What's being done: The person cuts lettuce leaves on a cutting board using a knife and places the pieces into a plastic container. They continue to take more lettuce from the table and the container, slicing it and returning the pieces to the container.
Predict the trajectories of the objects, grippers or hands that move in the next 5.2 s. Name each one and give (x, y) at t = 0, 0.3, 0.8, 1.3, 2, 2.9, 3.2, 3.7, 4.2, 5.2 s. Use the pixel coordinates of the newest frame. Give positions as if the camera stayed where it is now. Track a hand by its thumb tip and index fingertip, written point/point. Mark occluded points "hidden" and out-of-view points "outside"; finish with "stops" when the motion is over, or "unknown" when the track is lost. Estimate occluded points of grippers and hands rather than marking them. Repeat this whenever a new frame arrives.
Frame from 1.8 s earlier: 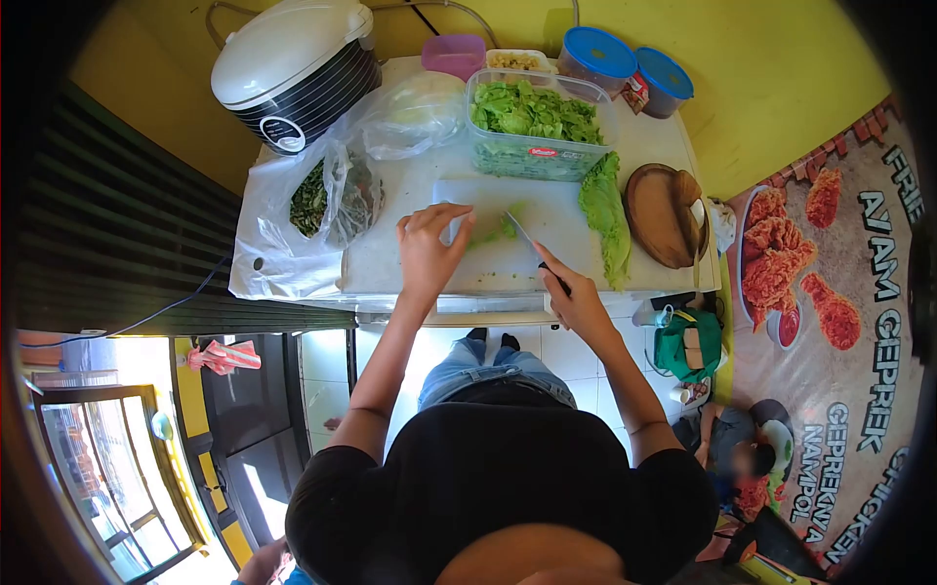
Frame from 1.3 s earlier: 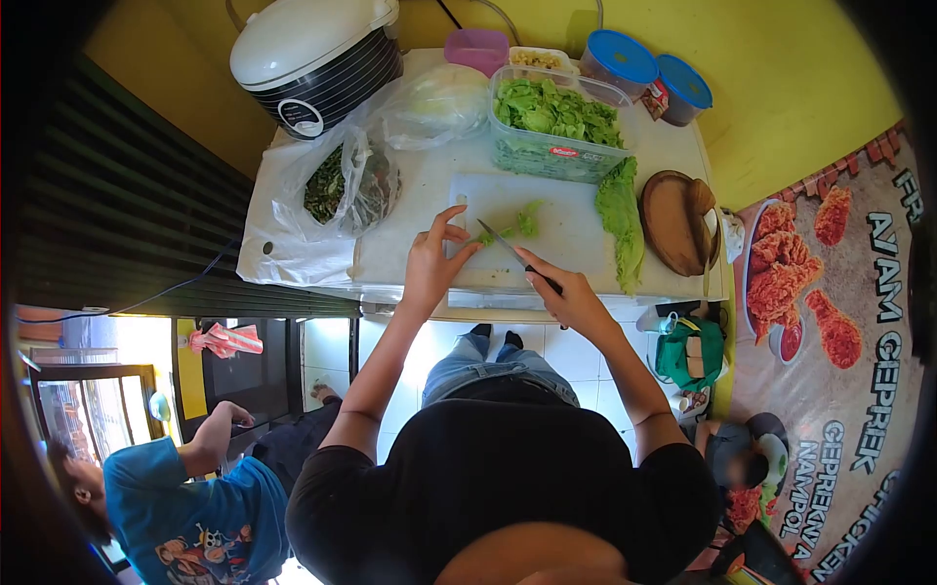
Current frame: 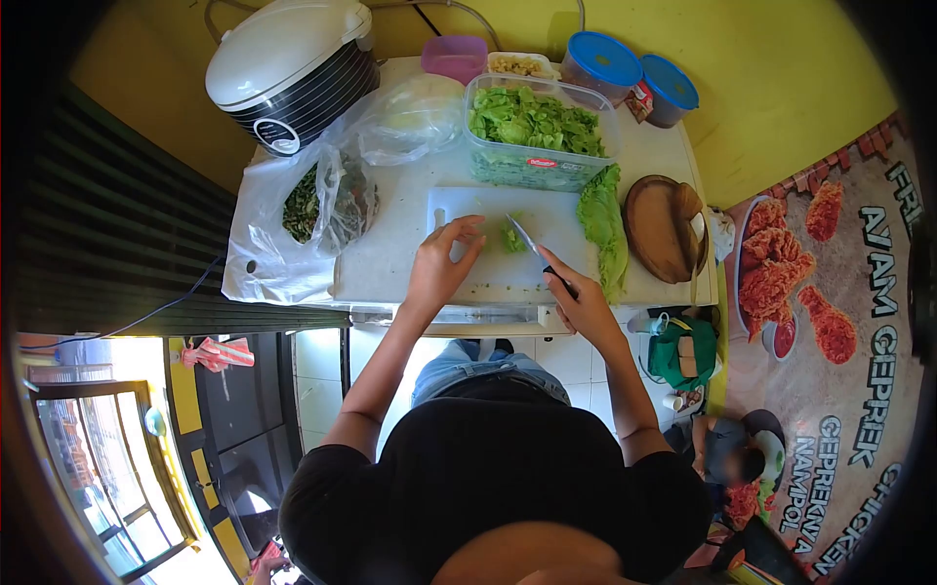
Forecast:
black-handled knife: (540, 254) (565, 248) (582, 249) (583, 251) (663, 275) (615, 278) (578, 259) (555, 262) (530, 242) (520, 235)
small bunch of lettuce bits: (512, 235) (512, 235) (527, 227) (590, 117) hidden hidden hidden hidden hidden hidden
large green lettuce leaf: (603, 225) (603, 225) (603, 225) (603, 225) (603, 225) (554, 210) (557, 210) (543, 217) stops
left hand: (481, 247)/(474, 217) (513, 257)/(504, 197) (542, 232)/(520, 231) (594, 125)/(587, 117) (623, 253)/(622, 233) (484, 263)/(499, 247) (502, 255)/(510, 238) (488, 263)/(494, 248) stops
right hand: (547, 282)/(540, 249) (567, 274)/(563, 241) (584, 270)/(580, 241) (585, 269)/(582, 242) (657, 289)/(664, 265) (612, 293)/(615, 266) (580, 280)/(578, 251) (558, 282)/(556, 248) (537, 271)/(532, 234) (530, 273)/(526, 234)

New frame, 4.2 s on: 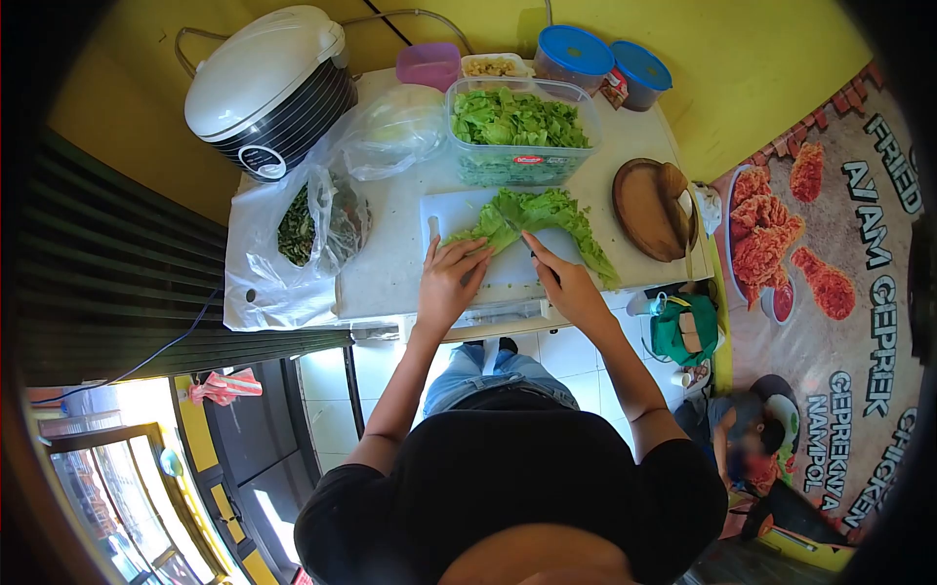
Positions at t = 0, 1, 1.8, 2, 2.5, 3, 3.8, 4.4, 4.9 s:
black-handled knife: (526, 238) (514, 233) (535, 266) (528, 257) (506, 234) (509, 237) (594, 236) (615, 221) (603, 228)
large green lettuce leaf: (530, 211) (529, 214) (532, 216) (532, 210) (529, 213) (530, 212) (539, 213) (522, 197) (482, 222)
left hand: (483, 263)/(488, 249) (488, 262)/(487, 249) (480, 263)/(479, 251) (481, 264)/(480, 253) (481, 263)/(480, 252) (482, 264)/(481, 253) (474, 240)/(465, 222) (494, 221)/(482, 214) (472, 244)/(447, 215)
right hand: (536, 266)/(527, 231) (528, 269)/(520, 231) (550, 299)/(542, 262) (539, 283)/(531, 247) (517, 257)/(507, 222) (520, 263)/(512, 229) (583, 258)/(597, 225) (597, 229)/(607, 224) (583, 240)/(591, 232)

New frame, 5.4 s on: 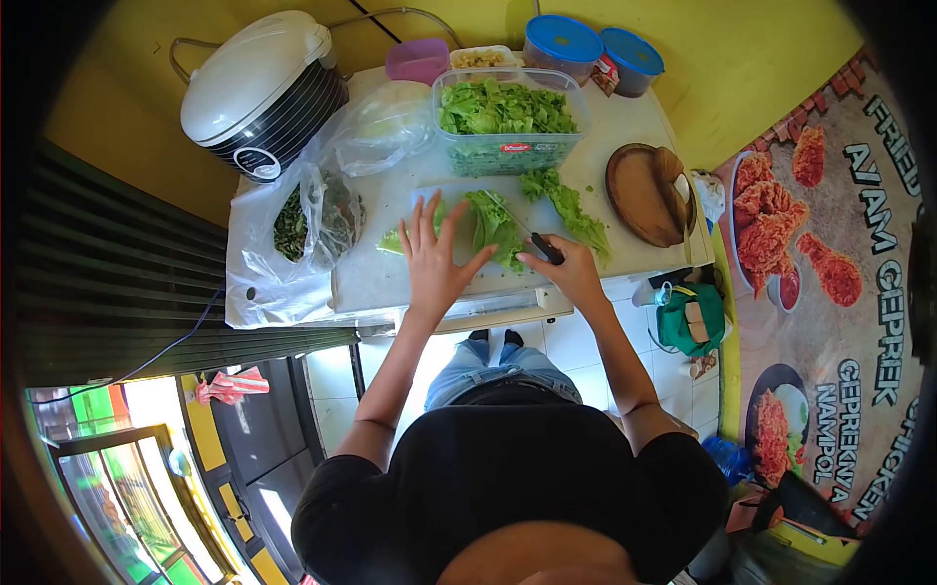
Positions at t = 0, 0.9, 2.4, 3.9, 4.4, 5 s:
black-handled knife: (533, 237) (561, 210) (529, 241) (512, 243) (559, 241) (543, 257)
large green lettuce leaf: (495, 227) (493, 220) (497, 214) (505, 211) (513, 213) (506, 220)
left hand: (487, 246)/(468, 204) (441, 252)/(436, 235) (490, 243)/(478, 218) (491, 246)/(482, 219) (497, 240)/(499, 215) (497, 251)/(495, 229)
right hand: (523, 257)/(534, 246) (553, 227)/(560, 222) (530, 262)/(526, 224) (524, 275)/(518, 233) (559, 268)/(563, 227) (546, 283)/(547, 246)

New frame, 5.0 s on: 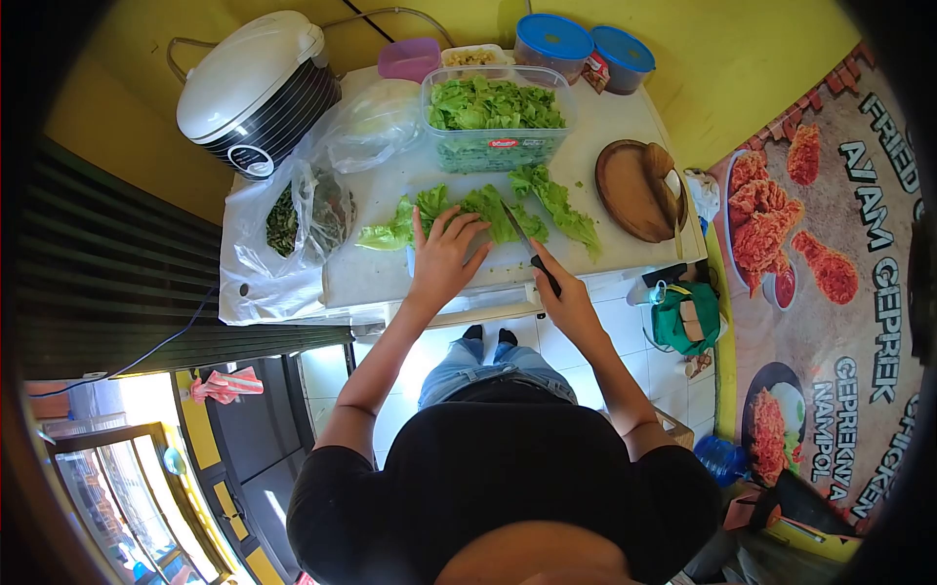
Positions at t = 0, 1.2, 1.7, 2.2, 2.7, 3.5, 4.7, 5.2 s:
black-handled knife: (531, 252) (518, 258) (533, 238) (522, 233) (512, 244) (520, 256) stops
large green lettuce leaf: (495, 215) (491, 213) (479, 210) (483, 213) (483, 217) (484, 224) (475, 227) (464, 236)
right hand: (535, 277)/(535, 241) (530, 297)/(524, 256) (537, 261)/(533, 222) (530, 258)/(523, 222) (525, 267)/(515, 232) (530, 280)/(521, 244) (533, 270)/(528, 234) (534, 281)/(530, 246)

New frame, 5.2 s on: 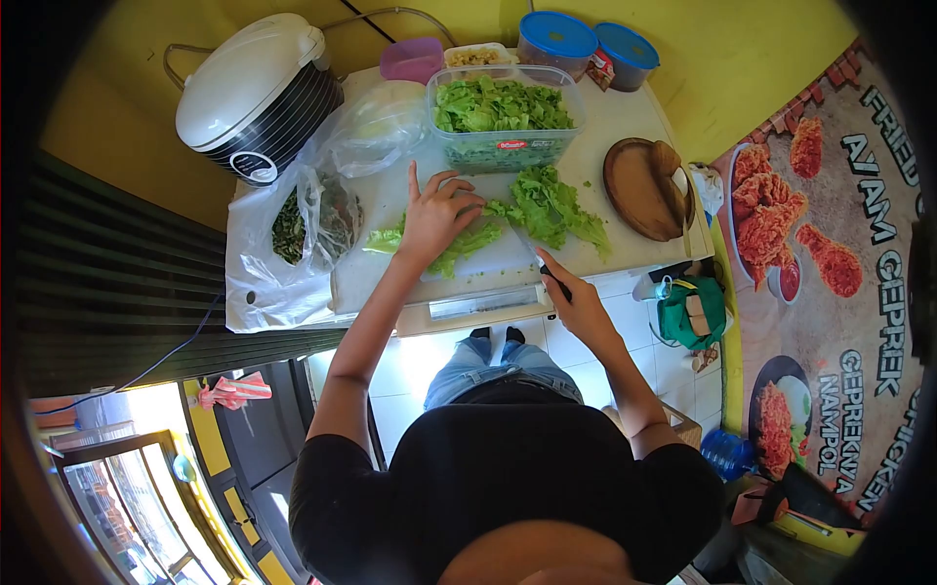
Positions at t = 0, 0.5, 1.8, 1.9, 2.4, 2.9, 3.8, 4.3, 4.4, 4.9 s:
black-handled knife: (536, 259) (544, 247) (507, 221) (508, 225) (525, 244) (537, 251) (517, 246) (513, 236) (506, 228) (515, 230)
left hand: (476, 214)/(477, 205) (462, 226)/(465, 212) (481, 242)/(481, 220) (480, 243)/(480, 221) (471, 247)/(487, 221) (476, 244)/(483, 228) (481, 244)/(482, 223) unknown
right hand: (545, 283)/(540, 248) (548, 267)/(544, 231) (520, 259)/(514, 220) (521, 259)/(514, 219) (533, 269)/(528, 233) (543, 281)/(539, 246) (528, 269)/(522, 232) (526, 264)/(515, 229) (522, 259)/(512, 223) (526, 256)/(517, 222)

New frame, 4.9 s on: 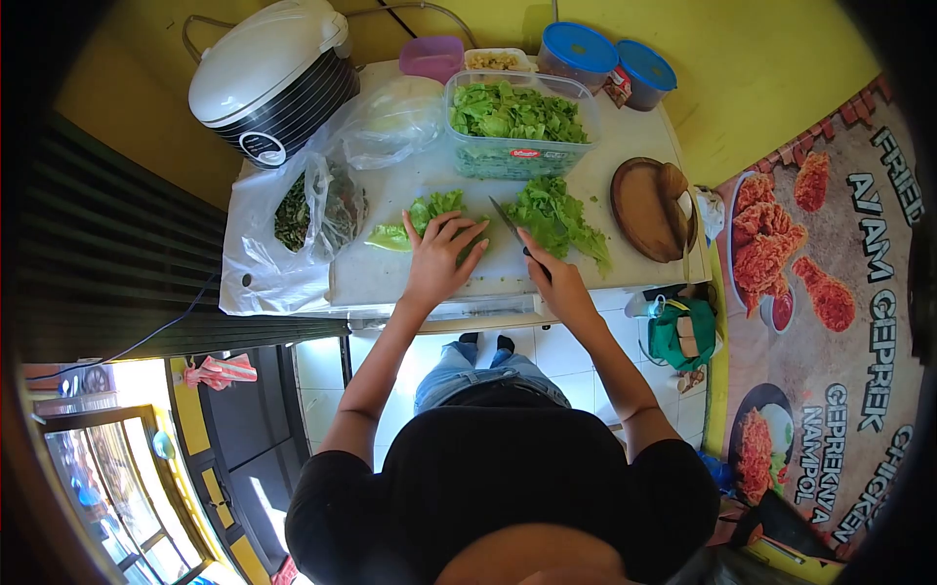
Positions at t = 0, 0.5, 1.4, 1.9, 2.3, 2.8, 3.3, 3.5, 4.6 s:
black-handled knife: (520, 238) (516, 245) (521, 260) (535, 262) (540, 254) (536, 248) (514, 258) (507, 246) (500, 259)
large green lettuce leaf: (470, 240) (466, 250) (457, 236) (482, 234) (487, 229) (487, 234) (464, 241) stops
left hand: (482, 246)/(484, 224) (458, 253)/(462, 232) (467, 255)/(462, 232) (475, 241)/(479, 229) (484, 241)/(485, 224) (472, 247)/(480, 234) (473, 247)/(480, 235) (475, 249)/(481, 236) (476, 252)/(471, 238)
right hand: (527, 265)/(522, 230) (523, 269)/(515, 235) (530, 288)/(523, 252) (538, 284)/(536, 248) (542, 275)/(541, 241) (538, 269)/(536, 234) (526, 287)/(520, 252) (523, 284)/(516, 247) (514, 296)/(508, 258)

